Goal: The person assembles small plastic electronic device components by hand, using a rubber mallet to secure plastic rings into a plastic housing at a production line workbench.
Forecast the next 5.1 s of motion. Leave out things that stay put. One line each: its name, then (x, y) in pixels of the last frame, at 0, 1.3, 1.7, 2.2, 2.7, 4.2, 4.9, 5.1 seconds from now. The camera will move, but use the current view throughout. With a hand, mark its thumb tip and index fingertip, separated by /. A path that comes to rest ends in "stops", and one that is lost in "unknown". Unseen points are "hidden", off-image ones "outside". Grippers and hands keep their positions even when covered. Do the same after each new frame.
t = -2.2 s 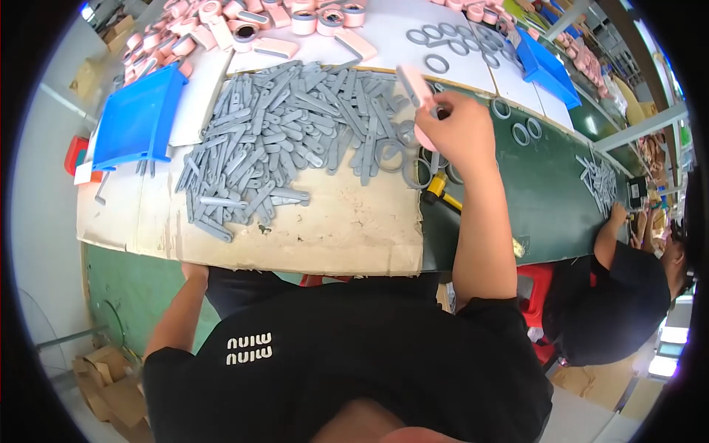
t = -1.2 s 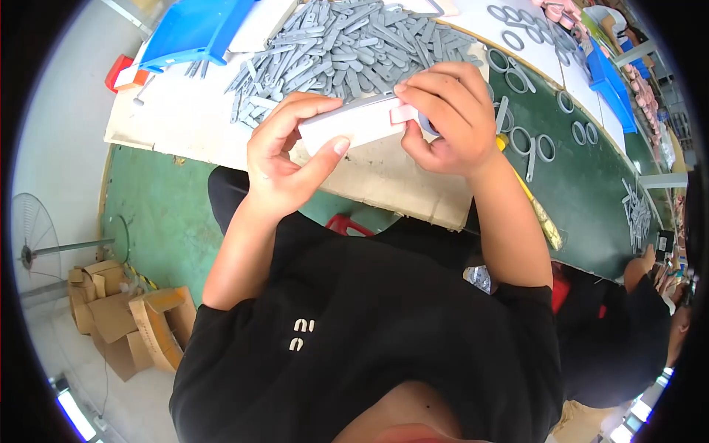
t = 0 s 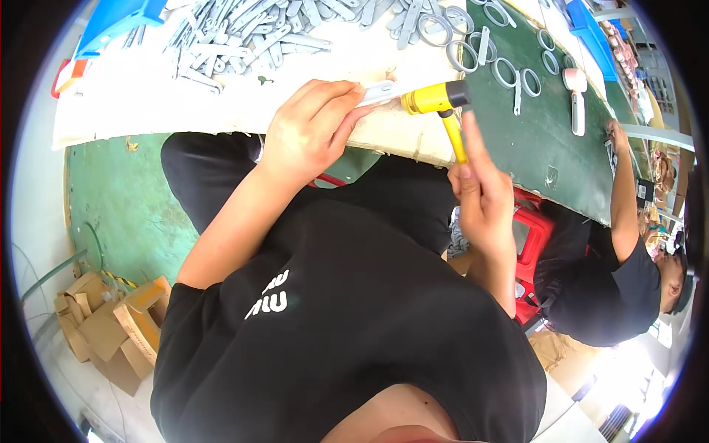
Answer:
yellow rubber mallet: (449, 120) (422, 103) (403, 110) (378, 121) (429, 99) (531, 115) (519, 86) (515, 85)
pink handheld fan: (382, 94) (373, 99) (373, 99) (381, 97) (384, 95) (412, 146) (394, 132) (398, 125)
left hand: (356, 109)/(359, 93) (369, 113)/(333, 71) (370, 116)/(323, 62) (365, 118)/(312, 51) (364, 116)/(353, 93) (344, 124)/(363, 134) (355, 157)/(351, 123) (354, 150)/(354, 133)
right hand: (466, 164)/(471, 114) (447, 158)/(425, 109) (432, 152)/(417, 109) (419, 169)/(381, 125) (443, 151)/(436, 105) (480, 139)/(509, 87) (478, 105)/(473, 104) (482, 108)/(475, 106)

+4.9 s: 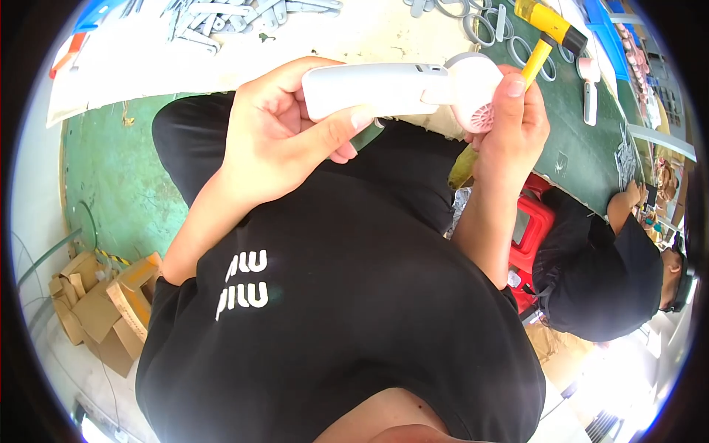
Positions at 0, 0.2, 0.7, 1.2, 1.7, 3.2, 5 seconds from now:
yellow rubber mallet: (536, 61) (532, 59) (531, 66) (516, 98) (435, 68) (601, 112) (521, 74)
pink handheld fan: (404, 91) (408, 84) (419, 76) (411, 55) (400, 55) hidden hidden
pink handheld fan: (589, 89) (589, 89) (589, 89) (589, 89) (589, 89) (588, 92) (389, 66)
left hand: (360, 114)/(356, 78) (359, 106)/(359, 90) (365, 81)/(370, 77) (375, 80)/(373, 64) (373, 73)/(373, 50) (292, 83)/(247, 90) (394, 71)/(394, 38)
right hand: (497, 70)/(489, 73) (501, 74)/(490, 74) (502, 78)/(490, 70) (505, 142)/(521, 93) (463, 122)/(450, 72) (584, 113)/(614, 116) (456, 77)/(450, 80)

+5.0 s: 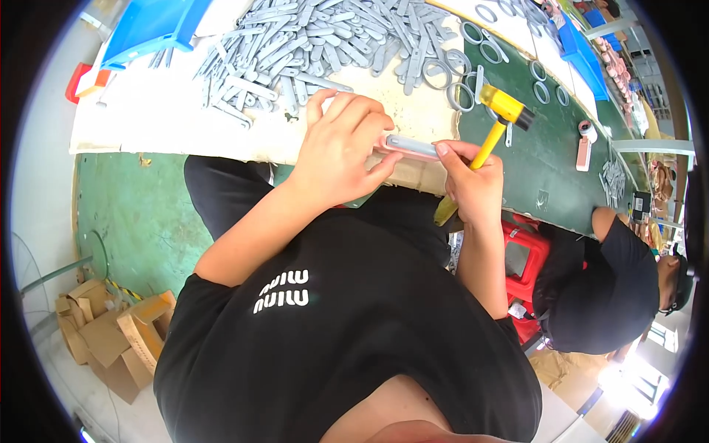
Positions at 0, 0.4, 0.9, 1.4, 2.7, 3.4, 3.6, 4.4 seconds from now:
yellow rubber mallet: (493, 135) (479, 128) (461, 130) (511, 181) (451, 157) (426, 118) (462, 121) (472, 134)
pink handheld fan: (388, 142) (398, 146) (392, 140) (407, 147) (399, 116) (392, 117) (394, 118) (390, 123)
gray plastic cover strip: (412, 145) (412, 146) (419, 147) (422, 148) (386, 118) (383, 120) (385, 119) (371, 127)
left hand: (391, 149)/(390, 125) (393, 154)/(391, 140) (403, 156)/(408, 143) (394, 154)/(407, 141) (373, 139)/(379, 116) (359, 137)/(373, 120) (359, 137)/(373, 121) (370, 139)/(344, 96)
right hand: (440, 146)/(437, 147) (434, 146)/(433, 145) (430, 145)/(431, 142) (495, 206)/(505, 174) (461, 191)/(465, 155) (447, 161)/(445, 122) (453, 165)/(454, 128) (454, 173)/(457, 136)

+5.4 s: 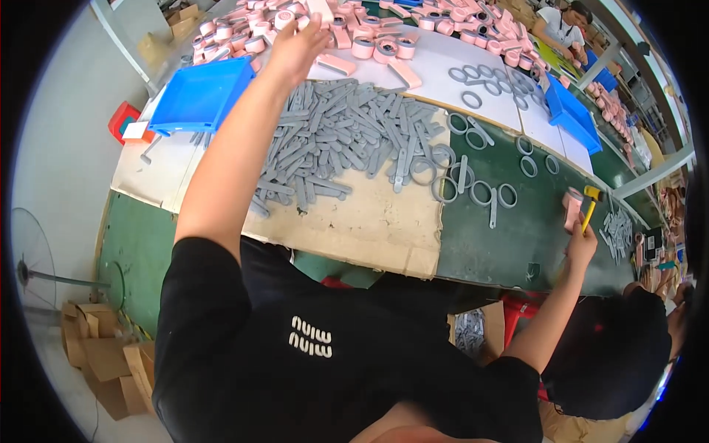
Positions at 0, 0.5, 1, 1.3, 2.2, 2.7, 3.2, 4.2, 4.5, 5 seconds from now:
yellow rubber mallet: (589, 210) (468, 227) (476, 226) (487, 224) (439, 213) (434, 218) (454, 255) (450, 246) (435, 240) (439, 240)
pink handheld fan: (573, 209) (411, 226) (410, 235) (409, 233) (392, 234) (393, 232) (394, 233) (401, 218) (397, 219) (394, 219)
gray plastic cover strip: hidden hidden (415, 232) (424, 231) (406, 233) (414, 234) (416, 236) (391, 212) (386, 215) (388, 218)
left hand: (319, 23)/(316, 24) (329, 146)/(341, 142) (402, 230)/(420, 197) (411, 238)/(423, 196) (388, 236)/(393, 225) (393, 238)/(404, 229) (394, 240)/(404, 228) (373, 235)/(401, 223) (380, 224)/(377, 183) (375, 224)/(377, 193)
right hand: (578, 222)/(577, 218) (464, 237)/(442, 235) (442, 242)/(443, 223) (450, 233)/(448, 237) (425, 232)/(429, 232) (425, 235)/(429, 229) (459, 287)/(468, 257) (443, 276)/(454, 246) (432, 271)/(438, 239) (432, 269)/(443, 233)

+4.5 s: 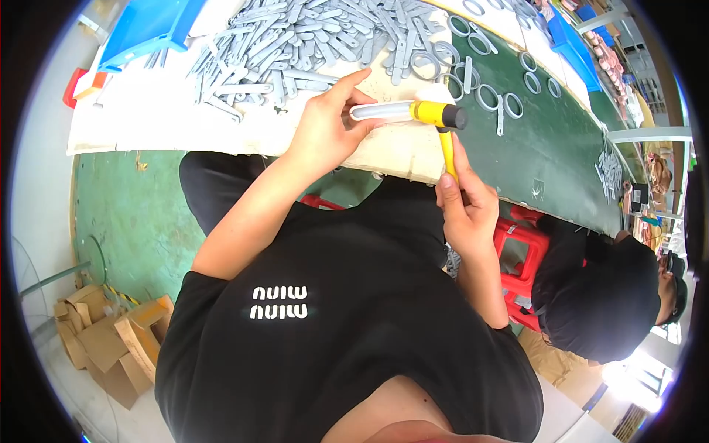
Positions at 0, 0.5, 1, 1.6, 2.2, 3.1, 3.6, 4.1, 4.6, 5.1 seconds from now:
yellow rubber mallet: (445, 140) (457, 133) (428, 124) (441, 130) (441, 125) (437, 137) (482, 123) (492, 130) (490, 130) (494, 120)
pink handheld fan: (401, 112) (399, 113) (400, 114) (408, 113) (404, 113) (399, 117) (384, 103) outside hidden hidden
gray plastic cover strip: (382, 111) (384, 114) (384, 116) (395, 114) (392, 114) (381, 120) (364, 113) hidden hidden hidden
left hand: (374, 122)/(371, 74) (368, 123)/(371, 86) (375, 128)/(376, 92) (373, 127)/(380, 114) (375, 127)/(379, 112) (383, 130)/(366, 80) (344, 84)/(348, 95) outside (158, 133)/(151, 124) (180, 147)/(161, 136)
right hand: (443, 175)/(449, 139) (451, 170)/(468, 125) (447, 159)/(446, 123) (464, 164)/(471, 131) (459, 162)/(458, 124) (434, 167)/(432, 127) (475, 149)/(481, 121) (481, 154)/(487, 127) (485, 151)/(491, 126) (495, 140)/(498, 119)

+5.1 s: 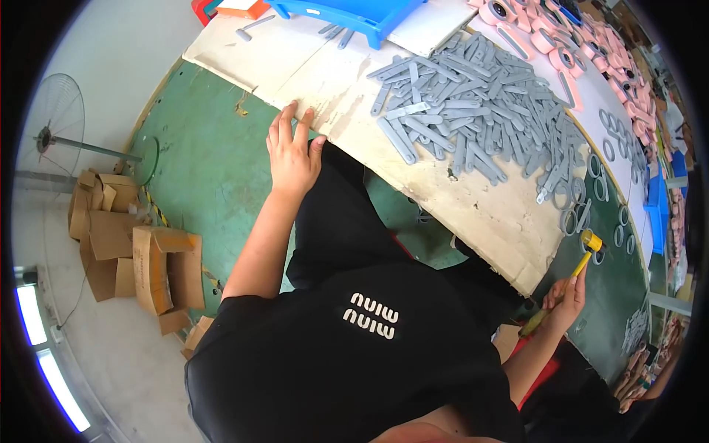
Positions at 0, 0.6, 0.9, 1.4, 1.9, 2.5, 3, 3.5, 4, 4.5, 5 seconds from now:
yellow rubber mallet: (583, 262) (580, 260) (583, 264) (582, 259) (596, 263) (541, 242) stops
gray plastic ring: (560, 195) (560, 195) (560, 195) (560, 195) (560, 195) (560, 195) (560, 195) (560, 195) (555, 195) (618, 180) hidden
gray plastic cover strip: hidden hidden hidden (583, 215) (583, 215) (583, 215) (583, 215) (584, 186) (579, 186) stops
left hand: (324, 135)/(310, 113) (325, 166)/(305, 153) (327, 165)/(303, 140) (315, 162)/(297, 135) (297, 145)/(290, 134) (478, 220)/(492, 218) (473, 222)/(486, 219) stops
right hand: (575, 277)/(583, 260) (573, 276)/(580, 258) (570, 278)/(579, 262) (566, 276)/(576, 259) (574, 276)/(585, 262) (577, 233)/(582, 228) (583, 218)/(592, 209) (575, 198)/(579, 192) (564, 197)/(572, 195) (622, 180)/(625, 187) (589, 210)/(593, 205)

